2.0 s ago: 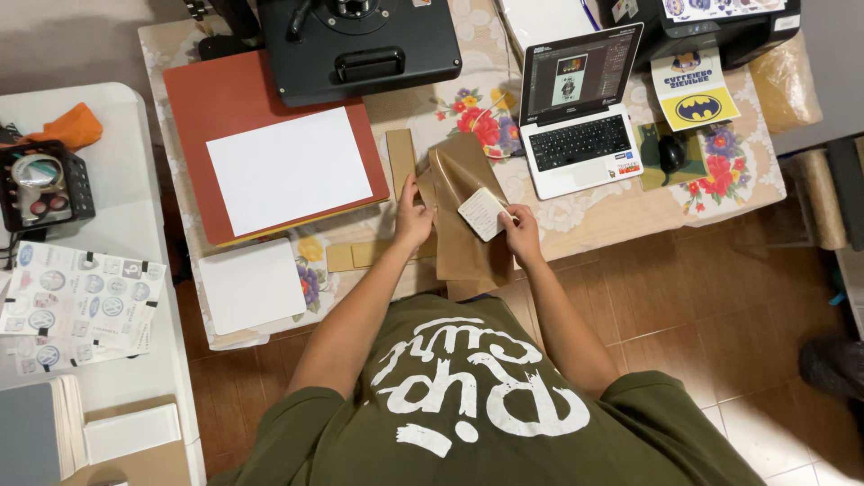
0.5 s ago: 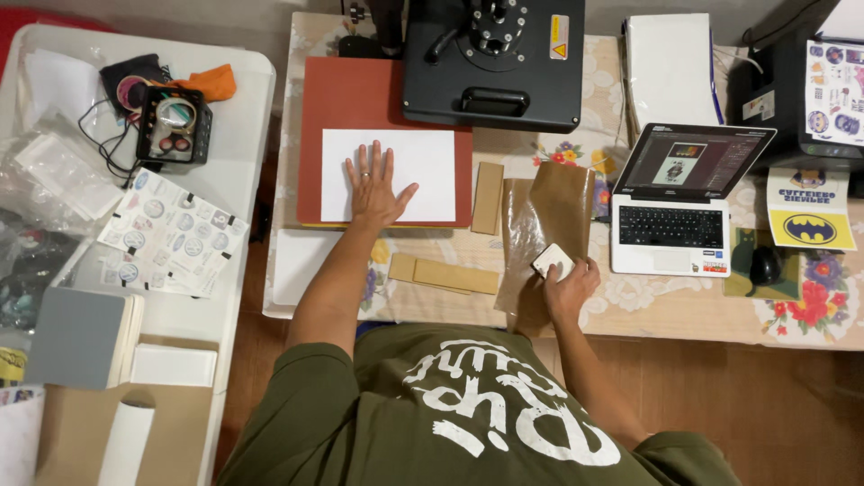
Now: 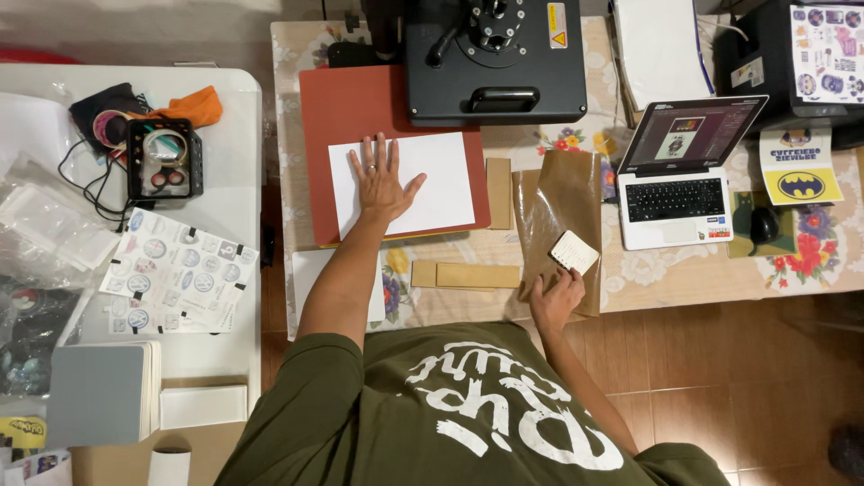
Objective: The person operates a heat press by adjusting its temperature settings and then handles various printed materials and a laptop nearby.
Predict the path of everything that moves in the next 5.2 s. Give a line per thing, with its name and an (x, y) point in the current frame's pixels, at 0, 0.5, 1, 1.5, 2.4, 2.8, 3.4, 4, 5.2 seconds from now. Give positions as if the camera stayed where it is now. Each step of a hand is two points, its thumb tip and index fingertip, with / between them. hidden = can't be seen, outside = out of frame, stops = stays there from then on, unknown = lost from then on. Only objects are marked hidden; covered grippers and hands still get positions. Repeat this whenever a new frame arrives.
left hand: (425, 175)/(394, 142) (446, 183)/(414, 150) (473, 180)/(443, 146) (412, 170)/(379, 138) (477, 188)/(450, 154) (466, 275)/(463, 269) (394, 332)/(389, 327) (391, 359)/(382, 357) outside
right hand: (538, 277)/(560, 268) (542, 269)/(564, 258) (551, 276)/(574, 266) (550, 274)/(572, 264) (545, 269)/(568, 259) (517, 255)/(525, 252) (454, 284)/(467, 263) (458, 301)/(455, 266) (365, 357)/(380, 347)

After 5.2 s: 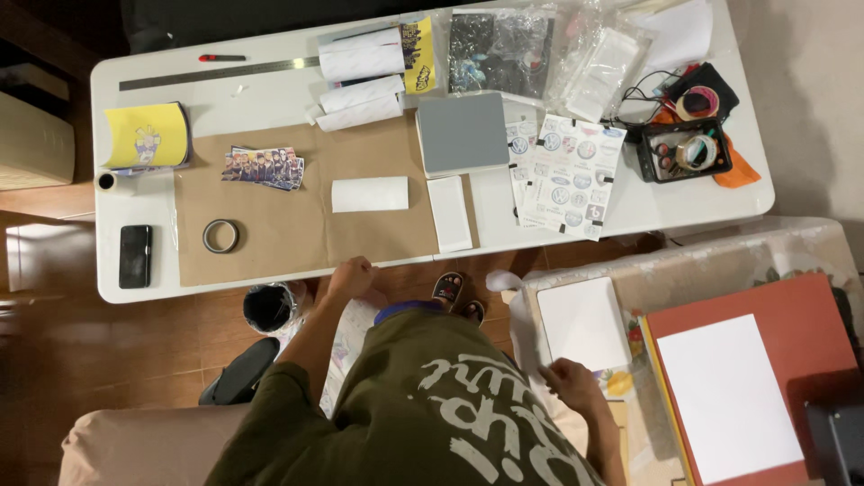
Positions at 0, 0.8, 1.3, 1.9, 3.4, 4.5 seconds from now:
left hand: (376, 268)/(372, 271) (321, 233)/(309, 220) (323, 235)/(308, 224) (317, 238)/(304, 222) (336, 195)/(317, 193) unknown
right hand: (539, 369)/(545, 379) (404, 233)/(407, 234) (400, 236)/(406, 237) (360, 199)/(385, 179) (373, 196)/(397, 181) (484, 353)/(499, 357)

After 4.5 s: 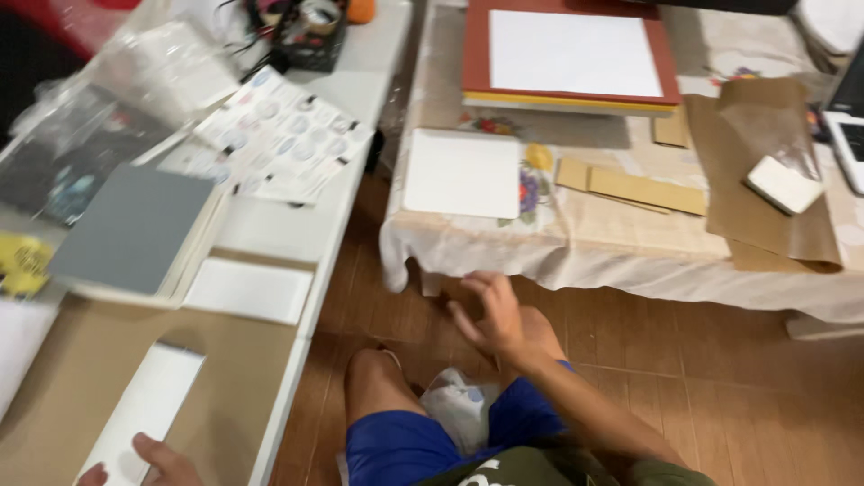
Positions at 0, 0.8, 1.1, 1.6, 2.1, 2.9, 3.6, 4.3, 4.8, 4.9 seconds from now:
right hand: (452, 305)/(461, 282) (838, 175)/(848, 163) outside outside outside outside outside outside outside outside

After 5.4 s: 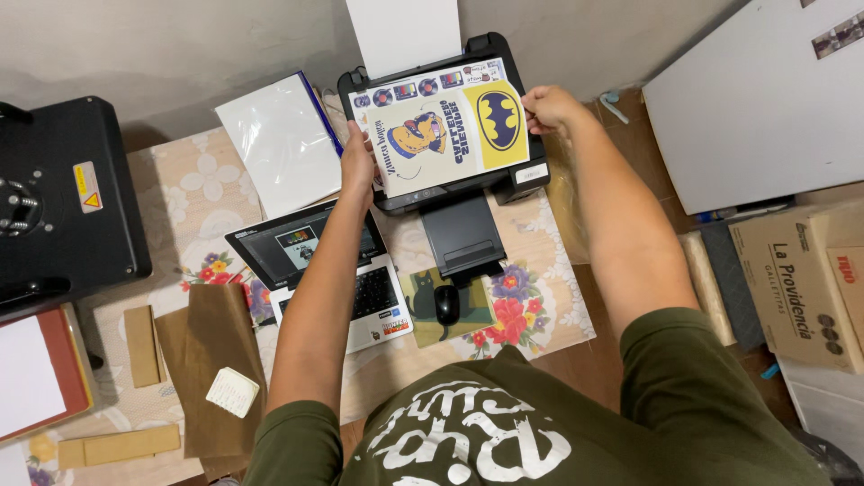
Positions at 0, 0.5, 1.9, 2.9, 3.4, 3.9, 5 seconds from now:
left hand: (350, 123)/(374, 129) (304, 113)/(322, 118) (329, 371)/(293, 356) stops
right hand: (522, 98)/(518, 109) (533, 72)/(530, 69) (439, 324)/(442, 294) (435, 320)/(434, 293) (435, 320)/(435, 292) (433, 322)/(434, 292) (435, 327)/(435, 298)

